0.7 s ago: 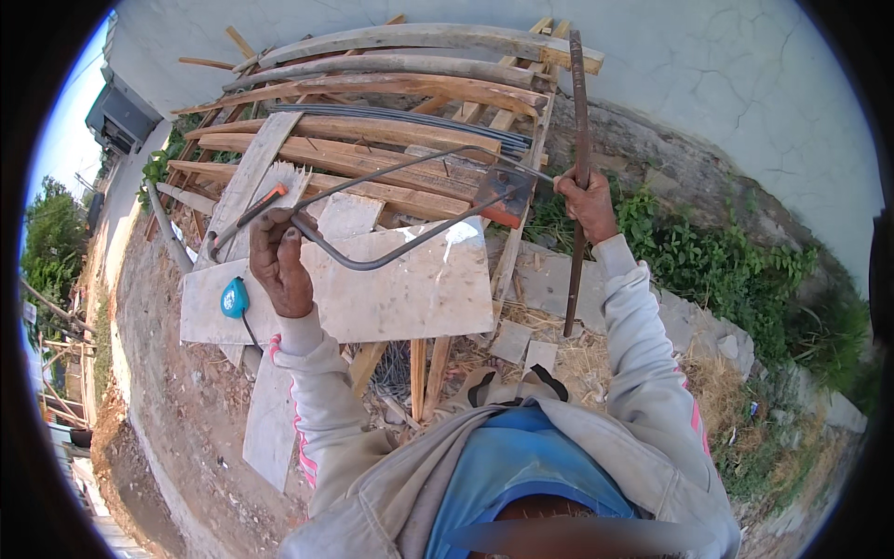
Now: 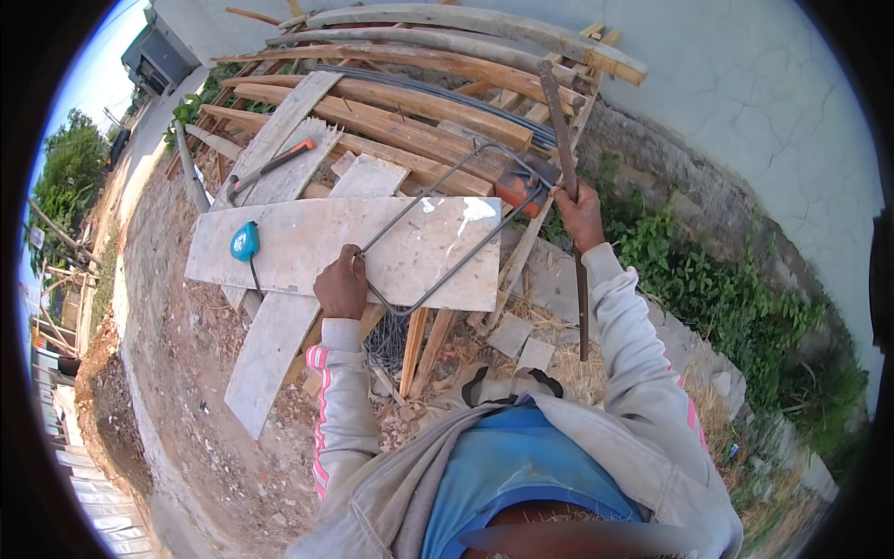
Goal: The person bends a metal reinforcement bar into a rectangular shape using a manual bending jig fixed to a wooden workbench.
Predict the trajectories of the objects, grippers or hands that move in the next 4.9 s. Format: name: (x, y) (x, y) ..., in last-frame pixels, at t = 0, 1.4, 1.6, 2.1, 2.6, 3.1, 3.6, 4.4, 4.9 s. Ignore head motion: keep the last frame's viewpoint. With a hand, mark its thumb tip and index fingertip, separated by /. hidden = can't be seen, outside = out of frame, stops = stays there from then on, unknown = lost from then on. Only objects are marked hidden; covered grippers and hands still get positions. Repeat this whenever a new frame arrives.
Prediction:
bent rectangular rebar stirrup: (450, 228) (460, 235) (465, 239) (460, 235) (459, 232) (456, 231) (455, 231) (461, 229) (468, 222)
long rusty metal pipe: (574, 203) (628, 206) (642, 220) (646, 197) (638, 179) (645, 186) (653, 194) (676, 261) (631, 295)
left hand: (359, 261)/(354, 255) (430, 201)/(426, 193) (429, 201)/(423, 197) (425, 201)/(420, 196) (424, 201)/(418, 195) (424, 201)/(418, 196) (423, 197)/(418, 194) (438, 188)/(434, 184) (446, 183)/(441, 178)
right hand: (554, 188)/(559, 190) (618, 213)/(626, 214) (641, 232)/(647, 229) (644, 203)/(654, 201) (634, 190)/(643, 182) (644, 195)/(657, 186) (703, 195)/(705, 188) (711, 308)/(720, 311) (649, 383)/(669, 386)

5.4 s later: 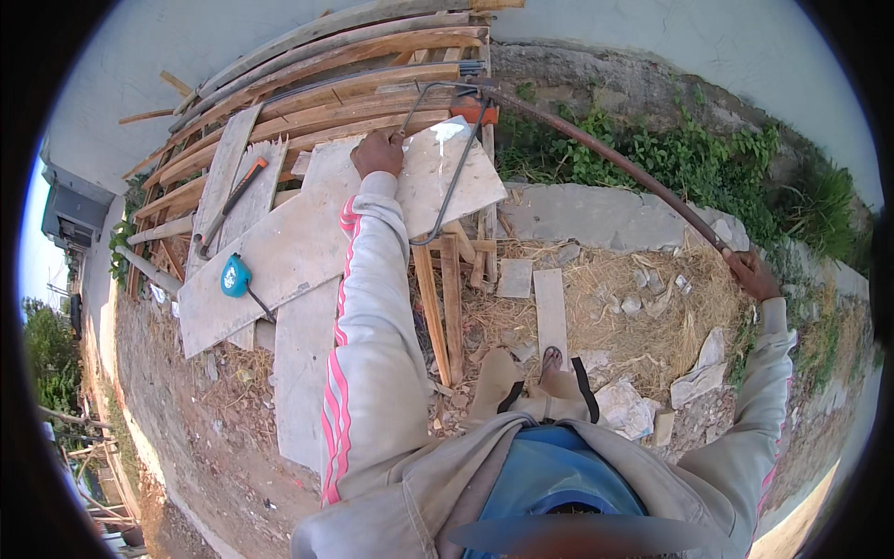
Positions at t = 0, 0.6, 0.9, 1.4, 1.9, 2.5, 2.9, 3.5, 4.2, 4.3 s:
bent rectangular rebar stirrup: (440, 158) (421, 162) (417, 165) (417, 165) (417, 165) (440, 160) stops
long rusty metal pipe: (631, 169) (605, 209) (628, 212) (614, 232) (580, 254) (590, 223) (592, 220) (576, 237) (470, 271) (472, 274)
left hand: (399, 134)/(391, 139) (455, 125)/(447, 116) (627, 240)/(634, 196) (620, 254)/(616, 229) (550, 255)/(570, 217) (413, 149)/(404, 136) (414, 150)/(405, 137) (417, 151)/(406, 136) (427, 146)/(412, 133) (426, 146)/(411, 132)
right hand: (725, 253)/(739, 278) (673, 335)/(683, 353) (704, 323)/(715, 349) (689, 360)/(687, 386) (630, 390)/(628, 413) (660, 367)/(656, 391) (669, 367)/(663, 389) (633, 387)/(627, 407) (438, 411)/(445, 417) (441, 412)/(449, 417)

